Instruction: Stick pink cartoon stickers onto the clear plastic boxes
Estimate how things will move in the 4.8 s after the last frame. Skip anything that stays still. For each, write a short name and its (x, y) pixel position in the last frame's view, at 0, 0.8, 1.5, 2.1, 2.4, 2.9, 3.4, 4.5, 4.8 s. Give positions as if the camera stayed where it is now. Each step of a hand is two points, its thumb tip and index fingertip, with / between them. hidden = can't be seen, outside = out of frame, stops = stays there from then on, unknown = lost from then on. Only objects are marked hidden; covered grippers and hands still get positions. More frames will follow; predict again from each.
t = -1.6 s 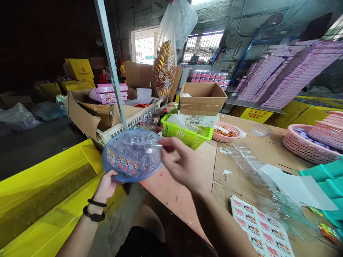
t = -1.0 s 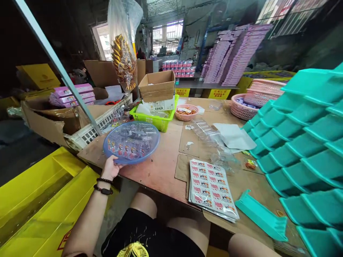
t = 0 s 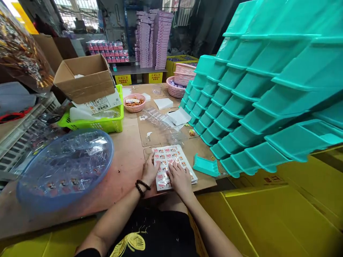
sheet of pink cartoon stickers: (173, 166) (158, 165) (157, 175) (149, 171) (143, 170) (147, 173) (143, 161) stops
clear plastic box: hidden hidden hidden hidden (174, 135) (174, 135) (175, 136) (176, 133) (171, 144)
left hand: (160, 161)/(155, 150) (150, 148)/(150, 149) (168, 159)/(168, 159) (157, 156)/(156, 157) (152, 151)/(151, 153) (157, 148)/(150, 153) (156, 136)/(156, 134) (158, 128)/(148, 120) (165, 132)/(164, 138)
right hand: (168, 171)/(167, 164) (164, 152)/(165, 152) (171, 157)/(171, 160) (157, 153)/(159, 154) (153, 151)/(154, 152) (158, 160)/(154, 160) (169, 138)/(188, 127) (170, 139)/(184, 113) (170, 154)/(169, 119)

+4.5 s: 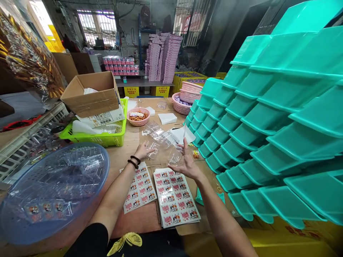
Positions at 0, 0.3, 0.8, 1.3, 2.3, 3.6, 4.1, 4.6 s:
clear plastic box: (176, 158) (169, 172) (162, 164) (156, 166) (152, 164) (111, 167) hidden hidden
pink cartoon sticker: hidden hidden (166, 144) (161, 156) (149, 165) (109, 169) hidden hidden
left hand: (158, 148)/(148, 137) (163, 158)/(163, 162) (158, 167)/(160, 165) (145, 162)/(153, 163) (141, 160)/(150, 156) unknown
right hand: (169, 165)/(186, 137) (166, 185)/(168, 145) (159, 175)/(168, 143) (167, 159)/(167, 158) (156, 161)/(160, 164) (117, 177)/(118, 157) (135, 158)/(138, 147) (155, 157)/(162, 146)

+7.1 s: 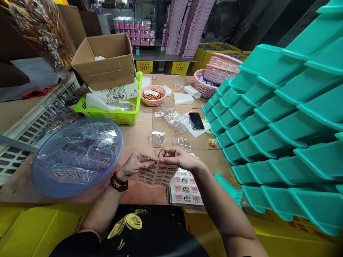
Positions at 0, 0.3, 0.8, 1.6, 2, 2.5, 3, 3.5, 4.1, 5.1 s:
sheet of pink cartoon stickers: (155, 171) (155, 171) (155, 176) (154, 162) (155, 171) (148, 168) stops
clear plastic box: (158, 137) (158, 137) (158, 137) (158, 137) (160, 135) (166, 139) (164, 147) (162, 146) stops
pink cartoon sticker: hidden hidden (152, 157) hidden hidden hidden (164, 149) (161, 147) stops
left hand: (156, 164)/(155, 164) (156, 166)/(153, 166) (150, 153)/(151, 161) (143, 146)/(139, 149) (152, 144)/(151, 149) (156, 135)/(162, 137) (153, 139)/(161, 139) (151, 138)/(158, 136) (151, 137)/(158, 138) (156, 140)/(155, 141)
right hand: (159, 162)/(162, 162) (157, 167)/(159, 163) (156, 157)/(155, 158) (165, 141)/(168, 128) (160, 139)/(170, 120) (168, 142)/(180, 118) (172, 148)/(175, 151) (168, 144)/(171, 147) (167, 144)/(170, 147) (166, 146)/(174, 145)

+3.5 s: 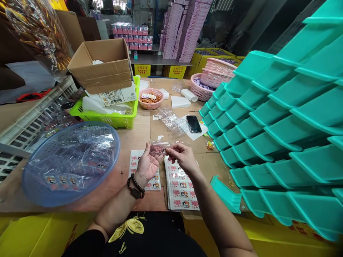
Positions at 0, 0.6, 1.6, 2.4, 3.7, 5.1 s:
sheet of pink cartoon stickers: (145, 171) (145, 171) (145, 171) (145, 171) (147, 161) (154, 183)
clear plastic box: (159, 149) (159, 149) (158, 148) (68, 142) hidden hidden
pink cartoon sticker: (159, 151) (158, 151) (159, 150) (71, 143) hidden hidden
left hand: (148, 142)/(156, 139) (148, 141)/(155, 141) (153, 144)/(153, 145) (147, 170)/(140, 156) (142, 153)/(137, 145) (160, 173)/(159, 170)
right hand: (165, 148)/(168, 151) (164, 148)/(167, 151) (163, 150)/(172, 148) (72, 153)/(71, 134) (158, 149)/(156, 138) (172, 168)/(164, 166)

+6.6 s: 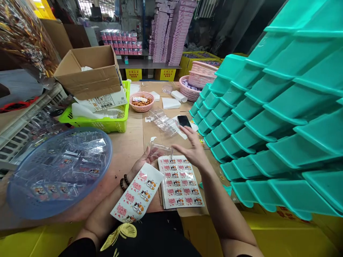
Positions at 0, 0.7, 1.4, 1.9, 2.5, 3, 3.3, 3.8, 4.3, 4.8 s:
sheet of pink cartoon stickers: (138, 193) (140, 195) (139, 195) (140, 196) (143, 194) (143, 187) (144, 183) (145, 177) (156, 173) (161, 177)
clear plastic box: (161, 150) (158, 148) (157, 148) (153, 151) (151, 148) (79, 147) (48, 153) hidden hidden hidden
pink cartoon sticker: hidden (157, 151) (156, 151) (154, 152) (152, 150) (80, 148) hidden hidden hidden hidden
right hand: (173, 145)/(177, 127) (158, 147)/(160, 149) (158, 148)/(160, 149) (156, 148)/(160, 151) (160, 153)/(169, 138) (75, 155)/(79, 130) (43, 164)/(44, 140) (142, 168)/(148, 161) (153, 164)/(159, 162) (153, 161)/(155, 161)

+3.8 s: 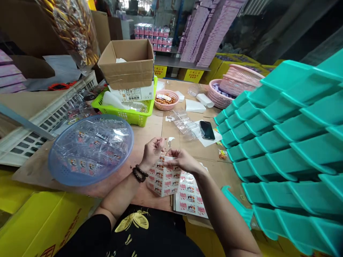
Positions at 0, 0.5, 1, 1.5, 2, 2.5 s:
sheet of pink cartoon stickers: (163, 176) (176, 176) (180, 181) (181, 181) (176, 176) (154, 178)
pink cartoon sticker: hidden (169, 158) (171, 159) (175, 160) (188, 159) hidden
left hand: (164, 139)/(165, 139) (171, 158)/(169, 149) (176, 163)/(176, 159) (177, 161)/(172, 164) (171, 156)/(169, 162) (153, 154)/(149, 162)
right hand: (164, 167)/(168, 161) (176, 166)/(179, 165) (176, 162)/(176, 163) (179, 161)/(177, 162) (196, 157)/(191, 151) (192, 140)/(211, 124)

